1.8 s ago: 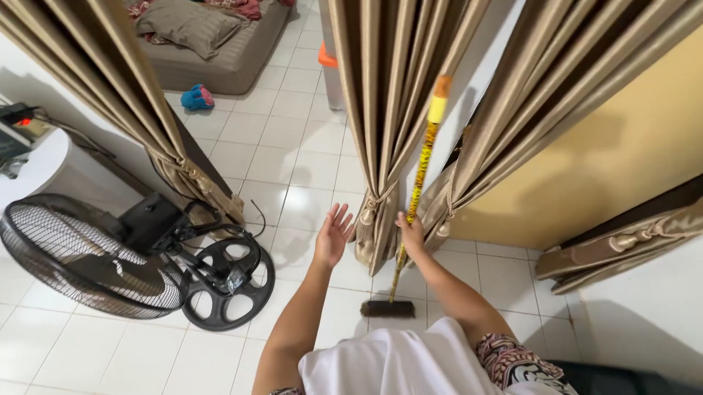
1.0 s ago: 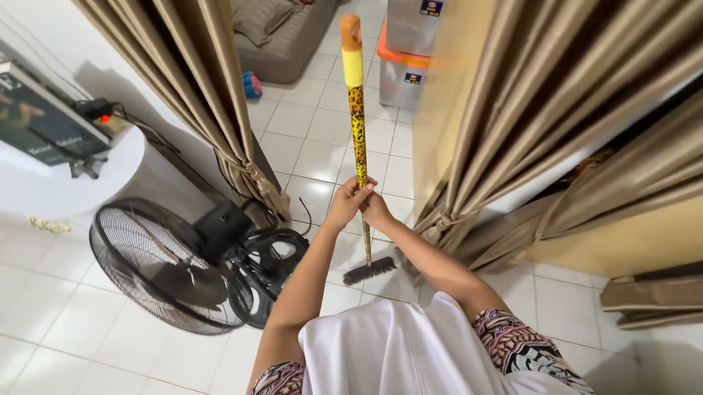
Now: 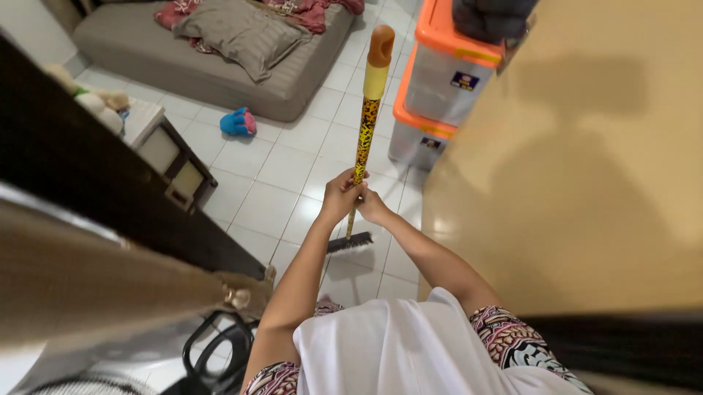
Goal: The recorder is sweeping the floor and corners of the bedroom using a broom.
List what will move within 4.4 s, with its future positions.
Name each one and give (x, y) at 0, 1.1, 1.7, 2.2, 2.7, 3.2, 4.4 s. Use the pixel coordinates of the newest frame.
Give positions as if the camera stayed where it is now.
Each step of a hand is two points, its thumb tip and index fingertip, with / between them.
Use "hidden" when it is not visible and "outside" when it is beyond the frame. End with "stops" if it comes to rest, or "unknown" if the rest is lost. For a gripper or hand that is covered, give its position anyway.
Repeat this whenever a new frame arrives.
broom with yellow leopard-print handle: (357, 192) (346, 40) outside outside outside outside outside
left hand: (364, 185)/(366, 176) (349, 20)/(350, 19) outside outside outside outside outside
right hand: (355, 200)/(350, 192) (344, 56)/(345, 51) (358, 1)/outside outside outside outside outside

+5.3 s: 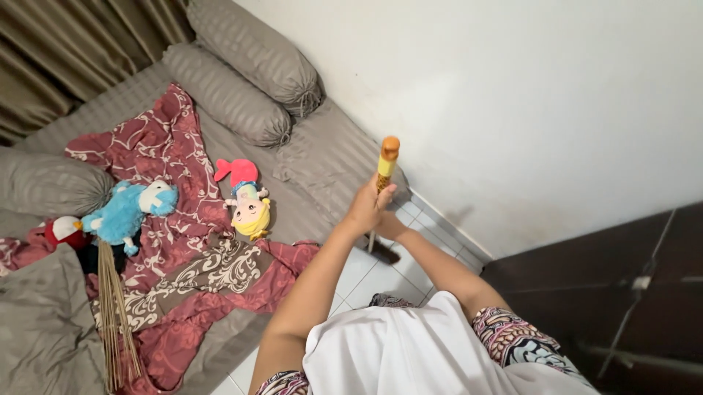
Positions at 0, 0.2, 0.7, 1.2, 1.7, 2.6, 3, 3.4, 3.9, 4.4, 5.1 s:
broom with yellow leopard-print handle: (376, 215) (369, 217) (397, 191) (369, 225) (387, 206) (364, 241) (366, 235) (388, 206) (365, 243) (361, 248) (366, 239)
left hand: (395, 186)/(392, 178) (393, 166)/(388, 172) (397, 180)/(396, 182) (392, 171)/(382, 181) (381, 184)/(381, 188) (404, 188)/(396, 191) (378, 189)/(369, 205) (376, 195)/(375, 208) (383, 192)/(377, 211) (395, 192)/(385, 198) (364, 223)/(366, 240)
right hand: (364, 221)/(365, 213) (358, 228)/(361, 226) (389, 195)/(390, 194) (347, 246)/(339, 236) (377, 215)/(383, 215) (343, 257)/(336, 251) (353, 252)/(352, 245) (383, 213)/(384, 211) (347, 254)/(340, 245) (341, 272)/(332, 261) (357, 248)/(351, 245)

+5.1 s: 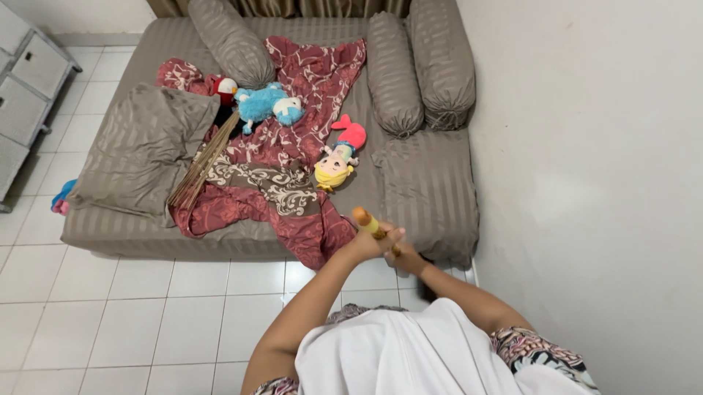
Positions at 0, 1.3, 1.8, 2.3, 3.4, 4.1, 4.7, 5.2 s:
broom with yellow leopard-print handle: (395, 250) (491, 248) (533, 280) (541, 333) outside outside outside outside
left hand: (402, 232)/(392, 246) (574, 260)/(545, 256) (599, 309)/(576, 299) (599, 359)/(581, 352) outside outside outside outside
right hand: (384, 253)/(382, 248) (470, 244)/(477, 235) (522, 285)/(537, 282) (531, 341)/(545, 349) (519, 393)/outside outside outside outside

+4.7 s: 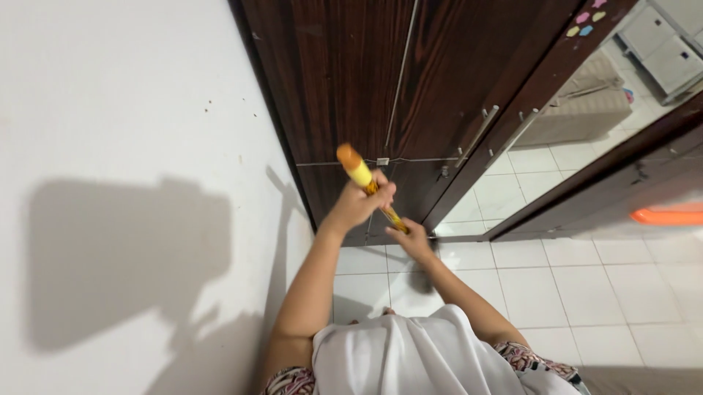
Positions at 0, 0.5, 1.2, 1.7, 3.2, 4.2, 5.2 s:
broom with yellow leopard-print handle: (399, 224) (409, 231) (418, 221) (430, 234) (528, 225) (537, 244) (598, 289)
left hand: (393, 188)/(386, 195) (461, 214)/(451, 210) (424, 194)/(413, 197) (498, 213)/(483, 211) (608, 224)/(599, 225) (670, 240)/(634, 239) outside
right hand: (388, 230)/(394, 232) (392, 237)/(392, 233) (410, 225)/(418, 221) (407, 238)/(409, 228) (504, 221)/(517, 216) (510, 243)/(514, 242) (572, 287)/(573, 294)

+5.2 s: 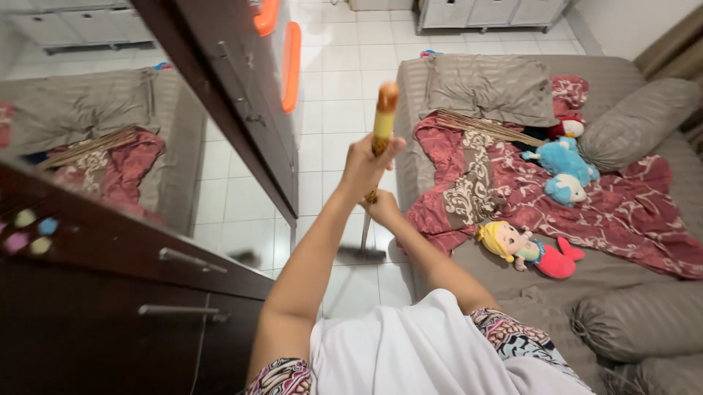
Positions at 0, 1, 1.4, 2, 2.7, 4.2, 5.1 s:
broom with yellow leopard-print handle: (371, 199) (396, 186) (352, 164) (322, 126) (327, 97) (373, 103) (370, 67)
left hand: (402, 142)/(394, 151) (421, 180)/(408, 184) (378, 96)/(367, 114) (339, 75)/(330, 90) (338, 32)/(327, 52) (382, 27)/(379, 41) (384, 30)/(375, 38)
right hand: (361, 199)/(366, 199) (373, 173)/(374, 175) (340, 179)/(343, 177) (309, 144)/(311, 138) (320, 113)/(326, 115) (369, 132)/(366, 128) (362, 85)/(362, 87)

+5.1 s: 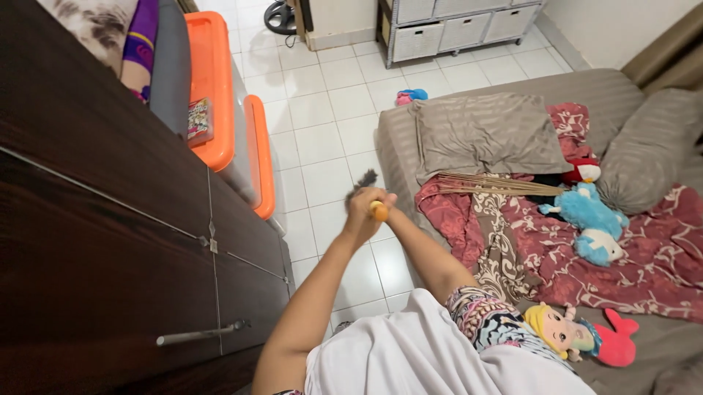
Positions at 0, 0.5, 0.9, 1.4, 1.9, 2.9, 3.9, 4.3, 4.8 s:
broom with yellow leopard-print handle: (371, 203) (308, 243) (299, 227) (295, 203) (297, 172) (334, 164) (379, 148) (364, 127) (292, 139)
left hand: (395, 197)/(384, 205) (305, 163)/(303, 176) (303, 178)/(295, 194) (298, 158)/(292, 171) (310, 146)/(296, 161) (352, 139)/(335, 152) (398, 106)/(387, 121) (392, 122)/(381, 127) (287, 54)/(285, 72)
right hand: (357, 200)/(357, 201) (299, 265)/(308, 262) (292, 239)/(300, 239) (291, 214)/(295, 213) (288, 176)/(298, 181) (321, 169)/(328, 169) (368, 151)/(371, 146) (342, 128)/(344, 127) (285, 166)/(289, 169)

